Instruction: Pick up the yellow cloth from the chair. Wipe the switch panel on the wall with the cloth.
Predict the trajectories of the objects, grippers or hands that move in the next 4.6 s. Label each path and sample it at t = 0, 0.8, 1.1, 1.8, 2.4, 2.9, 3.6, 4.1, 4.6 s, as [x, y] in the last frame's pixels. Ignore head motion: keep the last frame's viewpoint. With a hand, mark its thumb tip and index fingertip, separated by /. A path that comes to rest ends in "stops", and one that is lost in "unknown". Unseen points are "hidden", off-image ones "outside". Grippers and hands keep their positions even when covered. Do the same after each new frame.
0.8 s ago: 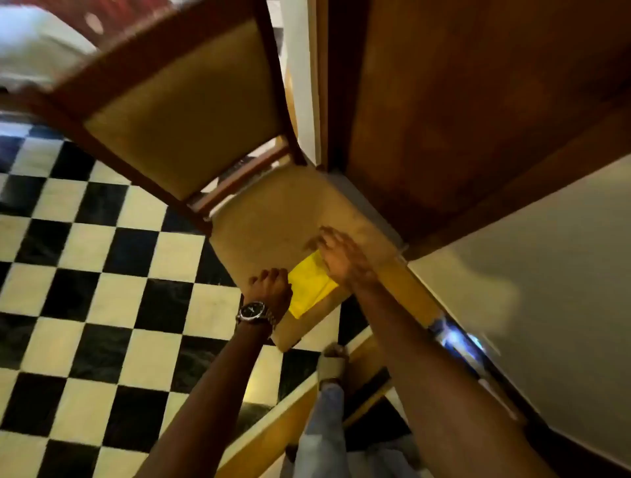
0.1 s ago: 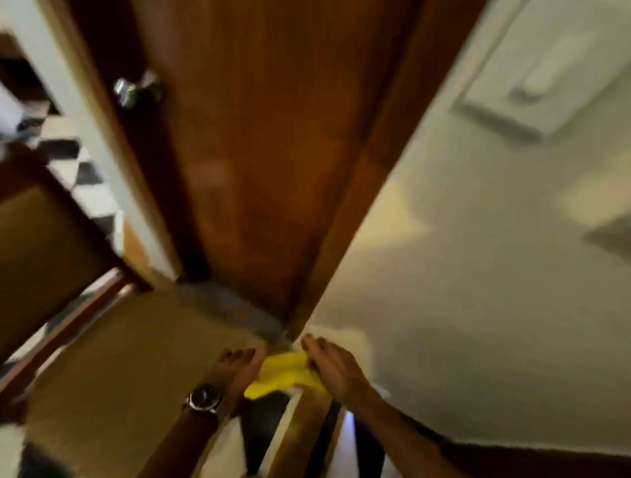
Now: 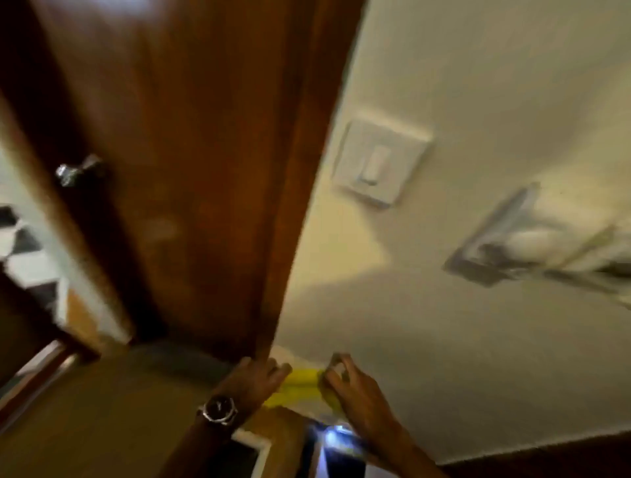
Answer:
yellow cloth: [299, 387] [587, 278] [583, 281] [593, 270] [586, 279] [615, 287] [619, 283] [602, 286] [612, 272]
left hand: [272, 376]/[282, 367] outside outside outside outside outside outside outside outside
right hand: [321, 383]/[323, 370] [581, 292]/[611, 279] [565, 284]/[627, 269] [577, 277]/outside [563, 286]/outside [599, 297]/outside [571, 284]/outside [553, 288]/[615, 270] [557, 274]/[630, 256]

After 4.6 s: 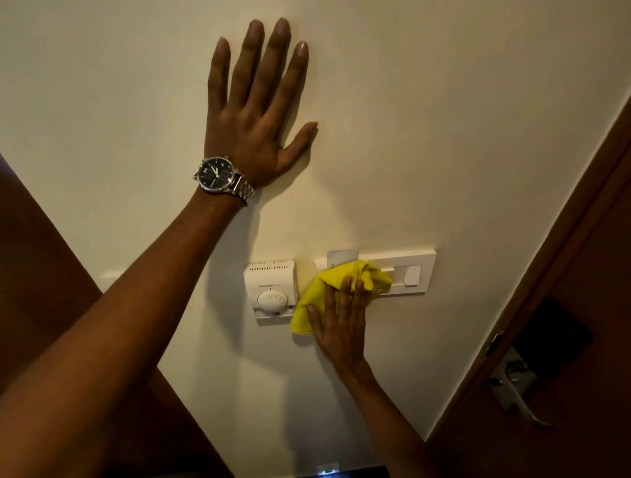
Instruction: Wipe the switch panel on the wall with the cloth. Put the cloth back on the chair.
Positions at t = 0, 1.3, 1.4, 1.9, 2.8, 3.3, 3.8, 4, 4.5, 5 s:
yellow cloth: [336, 290] [344, 279] [346, 296] [346, 298] [334, 275] [341, 284] [351, 294] [348, 275] [337, 305] [251, 456]
left hand: [307, 111]/[286, 38] [308, 111]/[287, 39] [306, 111]/[285, 39] [308, 110]/[284, 40] [307, 112]/[286, 41] [307, 114]/[286, 43] [307, 111]/[286, 38] [307, 111]/[288, 39] [319, 123]/[290, 59] outside/[234, 445]
right hand: [311, 304]/[336, 277] [323, 293]/[344, 265] [326, 313]/[341, 288] [328, 316]/[338, 291] [308, 294]/[319, 266] [318, 301]/[327, 275] [328, 315]/[338, 293] [323, 294]/[341, 267] [349, 303]/[345, 291] [244, 421]/[252, 411]

